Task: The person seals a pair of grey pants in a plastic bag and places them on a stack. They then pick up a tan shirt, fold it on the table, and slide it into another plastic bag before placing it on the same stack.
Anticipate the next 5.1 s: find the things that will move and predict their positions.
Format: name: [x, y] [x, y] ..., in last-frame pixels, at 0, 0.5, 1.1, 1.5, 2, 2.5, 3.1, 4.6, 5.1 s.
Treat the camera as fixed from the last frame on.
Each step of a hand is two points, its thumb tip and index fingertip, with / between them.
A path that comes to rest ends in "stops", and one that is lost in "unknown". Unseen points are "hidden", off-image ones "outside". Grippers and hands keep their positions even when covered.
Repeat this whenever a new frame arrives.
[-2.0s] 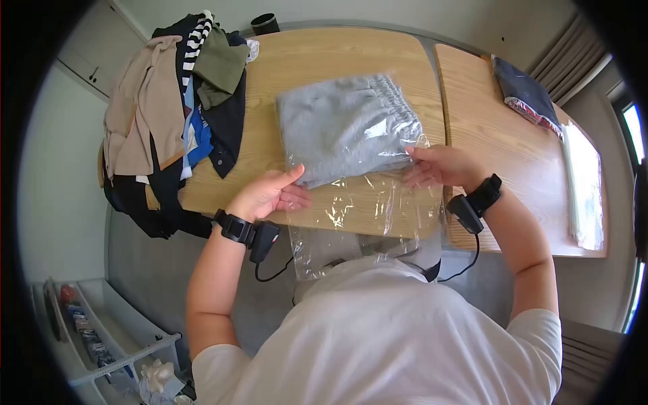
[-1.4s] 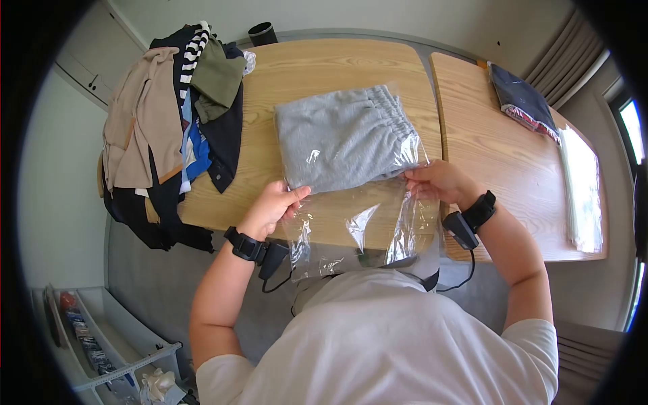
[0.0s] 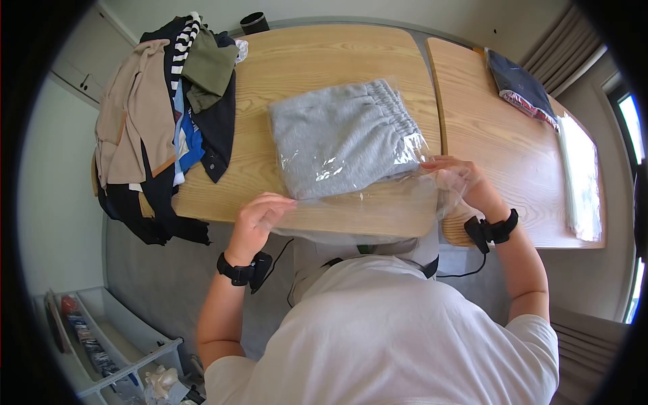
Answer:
grey pants in clear plastic bag: [344, 142] [352, 160] [341, 158] [345, 158] [341, 152] [340, 152] [339, 151] [352, 153] [356, 158]
left hand: [286, 210]/[292, 209] [272, 196]/[284, 217] [261, 193]/[264, 190] [340, 200]/[342, 155] unknown
right hand: [439, 177]/[428, 175] [436, 176]/[428, 189] [351, 198]/[347, 170] [364, 187]/[355, 156] [364, 185]/[354, 157] [369, 175]/[357, 151] [370, 171]/[363, 138] [434, 185]/[418, 171] [439, 186]/[436, 137]

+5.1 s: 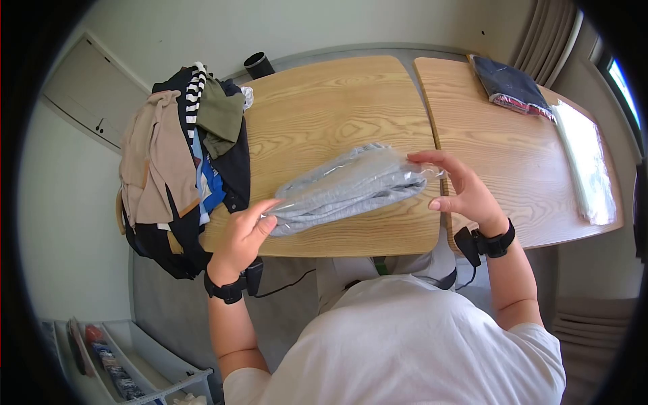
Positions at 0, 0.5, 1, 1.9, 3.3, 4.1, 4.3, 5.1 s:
grey pants in clear plastic bag: [349, 189] [305, 143] [330, 162] [351, 197] [359, 203] [376, 182] [380, 182] [463, 126]
left hand: [277, 218]/[278, 201] [258, 182]/[252, 156] [269, 185]/[269, 183] [356, 240]/[359, 194] [300, 208]/[290, 202] [315, 181]/[329, 180] [320, 183]/[334, 180] [308, 215]/[314, 216]
right hand: [426, 202]/[418, 159] [377, 127]/[373, 116] [398, 139]/[402, 136] [384, 221]/[364, 194] [405, 191]/[411, 188] [409, 252]/[405, 238] [426, 197]/[395, 189] [506, 139]/[485, 121]

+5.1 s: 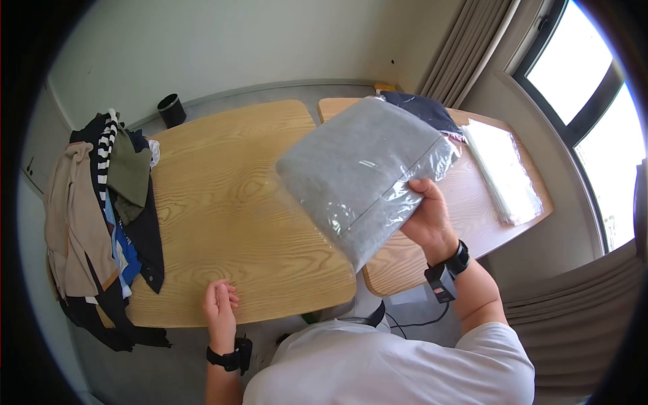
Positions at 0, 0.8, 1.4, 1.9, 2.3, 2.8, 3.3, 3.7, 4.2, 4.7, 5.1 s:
grey pants in clear plastic bag: [368, 174] [423, 107] stops
tan long-sleeved shirt: [78, 219] [78, 219] [78, 219] [78, 219] [78, 219] [73, 220] [69, 215] [211, 238] [230, 229] [358, 220] [358, 221]
left hand: [222, 285]/[229, 284] [250, 301]/[244, 298] [251, 302]/[245, 300] [239, 297]/[241, 298] [119, 259]/[103, 258] [111, 274]/[108, 273] [231, 181]/[229, 182] [309, 262]/[304, 264] [211, 278]/[184, 252] [306, 245]/[308, 232] [292, 225]/[274, 221]
right hand: [413, 183]/[390, 167] [440, 120]/[433, 117] [432, 119]/[427, 114] [326, 190]/[318, 186] [265, 236]/[257, 232] [270, 227]/[262, 227] [272, 217]/[261, 224] [276, 227]/[260, 217] [383, 172]/[373, 173] [487, 239]/[482, 227] [455, 249]/[451, 239]

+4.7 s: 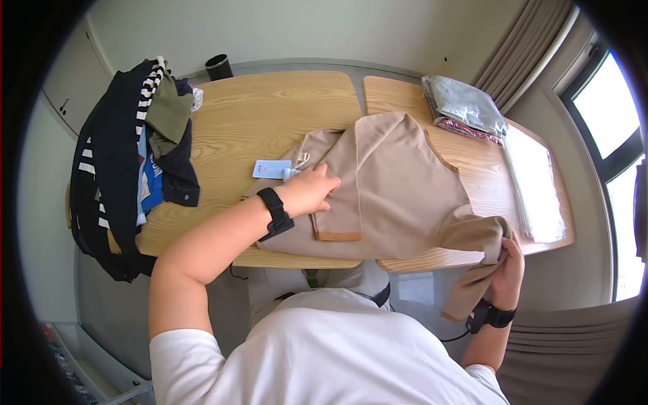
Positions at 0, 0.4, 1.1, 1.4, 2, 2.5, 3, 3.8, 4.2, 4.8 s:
tan long-sleeved shirt: [380, 187] [381, 192] [380, 183] [374, 189] [349, 180] [327, 175] [326, 171] [314, 186] [305, 168] [307, 171]
left hand: [325, 203]/[330, 191] [315, 180]/[299, 174] [294, 56]/[292, 63] [278, 179]/[269, 169] [237, 142]/[240, 141] [218, 177]/[203, 178] [219, 152]/[230, 154] [198, 229]/[193, 216] [178, 210]/[187, 201] [218, 224]/[219, 201]
right hand: [504, 238]/[501, 224] [470, 244]/[469, 233] [470, 249]/[470, 235] [470, 249]/[469, 236] [471, 248]/[470, 234] [431, 254]/[425, 238] [431, 254]/[425, 239] [448, 259]/[439, 252] [447, 158]/[426, 153] [407, 199]/[411, 199]

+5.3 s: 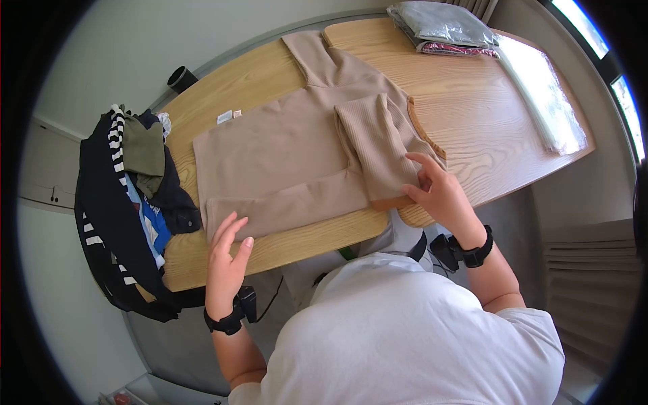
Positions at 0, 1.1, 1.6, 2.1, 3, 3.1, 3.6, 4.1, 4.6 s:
tan long-sleeved shirt: [309, 159] [332, 147] [334, 149] [322, 160] [300, 161] [301, 162] [301, 160] [299, 164] [297, 164]
left hand: [247, 239]/[240, 220] [224, 52]/[226, 52] [220, 64]/[221, 64] [211, 235]/[213, 215] [202, 219]/[201, 215] [217, 218]/[208, 216] [212, 215]/[211, 208] [204, 223]/[210, 233] [214, 233]/[211, 211]
right hand: [411, 184]/[414, 167] [448, 138]/[443, 156] [444, 167]/[449, 164] [444, 168]/[444, 158] stops

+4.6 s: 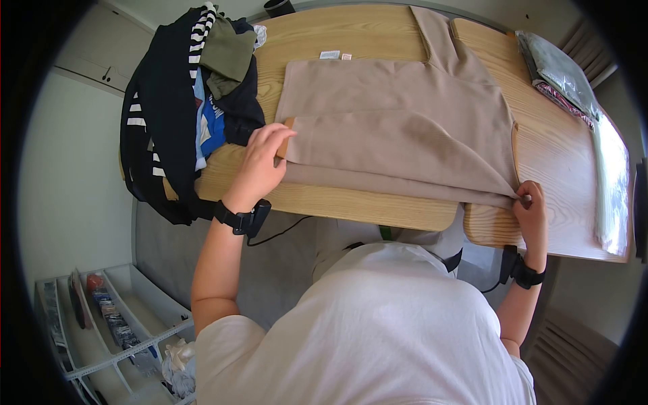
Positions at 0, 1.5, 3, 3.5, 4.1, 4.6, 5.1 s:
tan long-sleeved shirt: [400, 130] [415, 129] [394, 126] [389, 124] [402, 138] [411, 139] [420, 140]
left hand: [279, 157]/[287, 135] [384, 153]/[421, 151] [304, 65]/[310, 51] [277, 82]/[280, 77] [281, 105]/[294, 99] [395, 97]/[428, 85] [460, 93]/[462, 91]
right hand: [519, 203]/[521, 195] [490, 182]/[489, 162] [458, 55]/[473, 54] [506, 58]/[502, 58] [488, 89]/[480, 97] [484, 176]/[462, 153] [516, 139]/[501, 109]

